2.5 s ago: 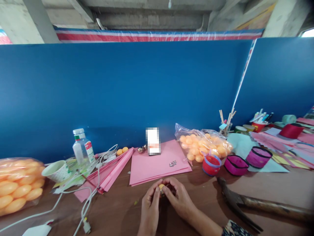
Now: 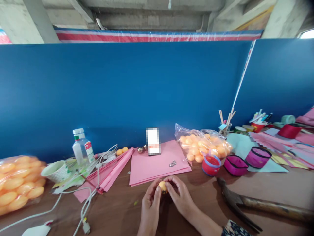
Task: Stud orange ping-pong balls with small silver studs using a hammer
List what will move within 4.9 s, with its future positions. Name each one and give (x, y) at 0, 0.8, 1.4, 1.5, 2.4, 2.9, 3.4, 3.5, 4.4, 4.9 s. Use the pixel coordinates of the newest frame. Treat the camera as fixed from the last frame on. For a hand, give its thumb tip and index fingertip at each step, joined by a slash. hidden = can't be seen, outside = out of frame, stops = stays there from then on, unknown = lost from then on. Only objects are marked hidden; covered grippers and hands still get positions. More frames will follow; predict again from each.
right hand: (168, 183)/(165, 185) (168, 182)/(167, 185) (166, 183)/(165, 183) (167, 183)/(165, 183) (168, 183)/(166, 185) (196, 200)/(192, 198) (178, 164)/(176, 164) (176, 163)/(174, 161) (173, 161)/(174, 158) (178, 161)/(176, 161)

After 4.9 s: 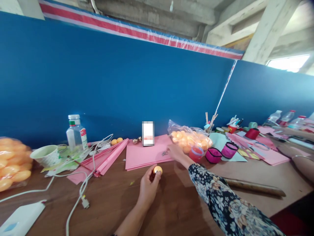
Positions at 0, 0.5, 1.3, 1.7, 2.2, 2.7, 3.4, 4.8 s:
right hand: (169, 151)/(167, 151) (169, 151)/(168, 151) (165, 165)/(164, 165) (164, 168)/(164, 168) (164, 169)/(165, 169) (166, 168)/(163, 168) (166, 167)/(165, 170) (165, 168)/(164, 172)

